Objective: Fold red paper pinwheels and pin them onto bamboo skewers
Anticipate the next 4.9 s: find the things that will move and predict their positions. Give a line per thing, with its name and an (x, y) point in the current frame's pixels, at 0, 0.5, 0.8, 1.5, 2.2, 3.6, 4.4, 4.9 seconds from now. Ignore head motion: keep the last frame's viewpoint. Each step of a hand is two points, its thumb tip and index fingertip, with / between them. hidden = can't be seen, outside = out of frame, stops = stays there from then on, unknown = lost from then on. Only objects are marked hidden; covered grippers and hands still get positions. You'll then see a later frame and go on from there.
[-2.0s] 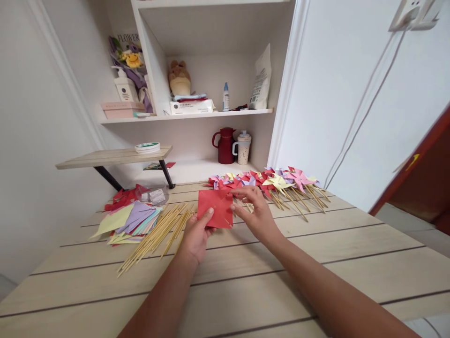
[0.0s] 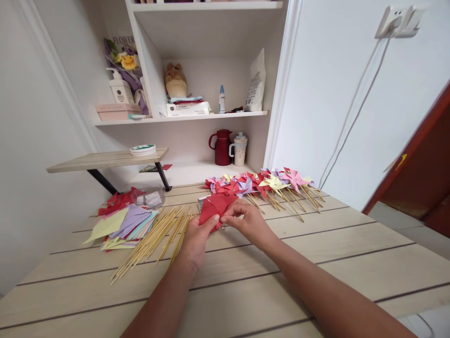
red paper pinwheel sheet: (217, 207) (224, 213) (227, 216) (225, 212) (224, 211) (221, 215) (213, 213) (213, 212)
left hand: (221, 215)/(221, 213) (224, 219)/(223, 216) (227, 222)/(225, 219) (229, 217)/(223, 209) (220, 213)/(219, 218) (220, 213)/(221, 209) (210, 209)/(214, 205) (215, 211)/(217, 208)
right hand: (220, 218)/(225, 223) (228, 214)/(225, 194) (227, 220)/(225, 214) (225, 212)/(224, 209) (227, 204)/(229, 212) (223, 210)/(223, 214) (224, 221)/(220, 216) (220, 222)/(224, 226)

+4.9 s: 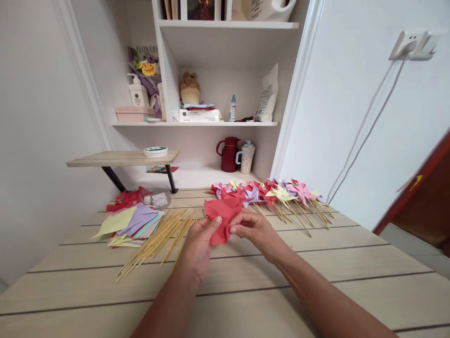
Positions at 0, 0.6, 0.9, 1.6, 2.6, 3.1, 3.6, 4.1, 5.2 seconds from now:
red paper pinwheel sheet: (222, 217) (225, 214) (226, 213) (225, 212) (228, 212) (225, 215) (234, 223) (242, 214) (219, 214)
left hand: (225, 217)/(226, 213) (229, 218)/(227, 215) (230, 220)/(228, 217) (227, 218)/(225, 215) (230, 222)/(228, 219) (223, 219)/(223, 220) (226, 223)/(230, 225) (215, 210)/(197, 195) (217, 213)/(215, 215)
right hand: (229, 228)/(232, 232) (229, 224)/(235, 230) (231, 223)/(236, 229) (231, 221)/(236, 228) (232, 221)/(238, 229) (242, 210)/(245, 197) (233, 222)/(231, 222) (242, 209)/(240, 212) (241, 211)/(242, 198)

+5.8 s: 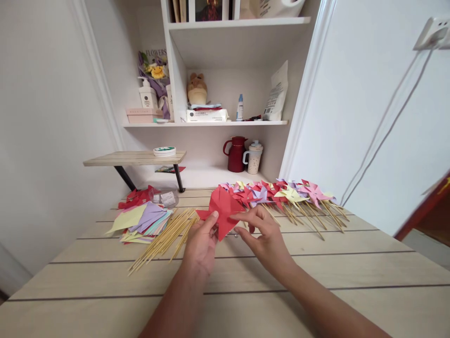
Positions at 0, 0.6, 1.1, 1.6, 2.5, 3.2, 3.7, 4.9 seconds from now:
red paper pinwheel sheet: (223, 212) (227, 213) (232, 213) (232, 215) (238, 221) (238, 218) (240, 223) (238, 219)
left hand: (220, 212)/(219, 213) (225, 213)/(223, 215) (234, 217)/(233, 217) (231, 216)/(230, 216) (237, 220)/(239, 218) (240, 220)/(240, 220) (240, 222)/(237, 226) (239, 220)/(239, 222)
right hand: (238, 226)/(231, 217) (243, 220)/(238, 213) (237, 225)/(237, 226) (245, 216)/(238, 217) (247, 224)/(243, 221) (243, 225)/(242, 229) (246, 220)/(247, 221) (244, 230)/(246, 231)

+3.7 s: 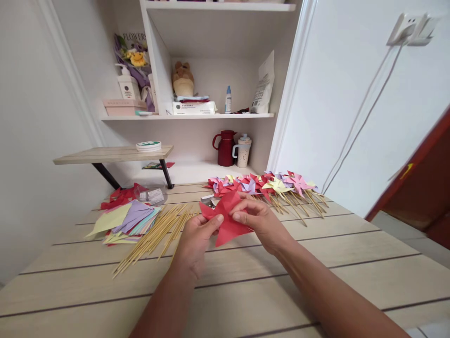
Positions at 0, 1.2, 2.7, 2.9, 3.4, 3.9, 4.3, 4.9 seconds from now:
right hand: (232, 214)/(233, 214) (230, 223)/(232, 224) (228, 222)/(230, 224) (227, 219)/(230, 225) (228, 221)/(234, 228) (231, 221)/(239, 227) (233, 220)/(242, 225) (240, 208)/(240, 191)

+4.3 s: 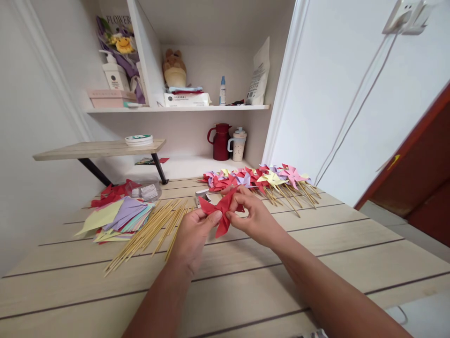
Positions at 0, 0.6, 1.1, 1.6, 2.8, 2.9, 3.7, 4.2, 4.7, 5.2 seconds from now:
red paper pinwheel sheet: (222, 209) (218, 209) (220, 215) (231, 203) (222, 209) (223, 208) (223, 208) (205, 205) (207, 201) (210, 200)
left hand: (224, 210)/(226, 211) (213, 212)/(217, 212) (219, 213)/(223, 215) (214, 201)/(187, 185) (223, 208)/(220, 205) (223, 207)/(216, 201) (225, 207)/(222, 206) (204, 201)/(203, 200) (206, 202)/(207, 202) (210, 204)/(208, 205)
right hand: (228, 214)/(236, 218) (234, 201)/(234, 184) (226, 210)/(224, 215) (234, 196)/(239, 202) (228, 202)/(233, 209) (228, 203)/(233, 209) (225, 204)/(230, 210) (219, 220)/(217, 199) (213, 218)/(214, 221) (217, 210)/(225, 220)

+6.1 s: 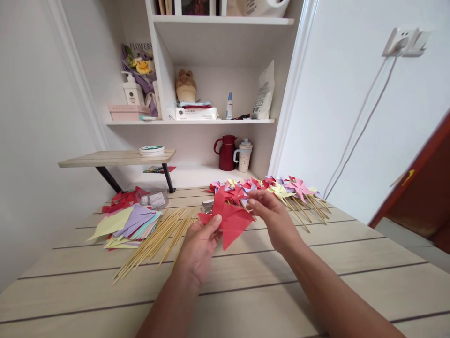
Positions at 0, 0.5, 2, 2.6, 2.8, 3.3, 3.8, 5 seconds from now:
red paper pinwheel sheet: (226, 217) (216, 212) (226, 221) (226, 227) (224, 224) (225, 228) (222, 226) (224, 230)
left hand: (224, 215)/(222, 217) (213, 211)/(210, 212) (228, 220)/(230, 218) (228, 222)/(228, 220) (226, 222)/(227, 219) (230, 223)/(228, 223) (229, 222)/(227, 220) (235, 224)/(231, 225)
right hand: (249, 199)/(249, 196) (236, 214)/(236, 218) (244, 215)/(239, 221) (244, 222)/(241, 220) (243, 226)/(238, 215) (241, 226)/(237, 222) (234, 237)/(232, 237) (235, 229)/(241, 234)

